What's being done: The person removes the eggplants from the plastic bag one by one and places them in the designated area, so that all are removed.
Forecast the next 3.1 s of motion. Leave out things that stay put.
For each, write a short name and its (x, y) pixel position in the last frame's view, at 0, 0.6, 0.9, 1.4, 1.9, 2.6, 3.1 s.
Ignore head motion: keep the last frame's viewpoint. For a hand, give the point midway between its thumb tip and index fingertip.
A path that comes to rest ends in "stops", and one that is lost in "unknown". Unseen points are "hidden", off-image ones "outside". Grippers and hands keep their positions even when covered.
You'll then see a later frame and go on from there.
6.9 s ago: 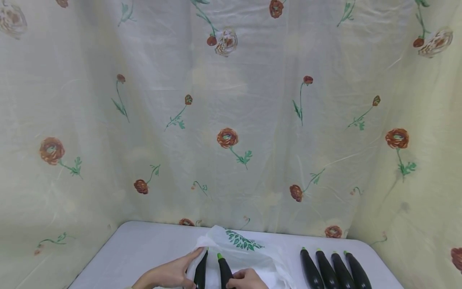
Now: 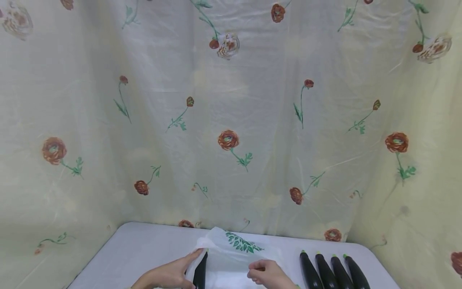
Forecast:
right hand: (253, 262) (232, 261) (224, 260) (217, 257) (210, 260) (207, 260) (212, 265)

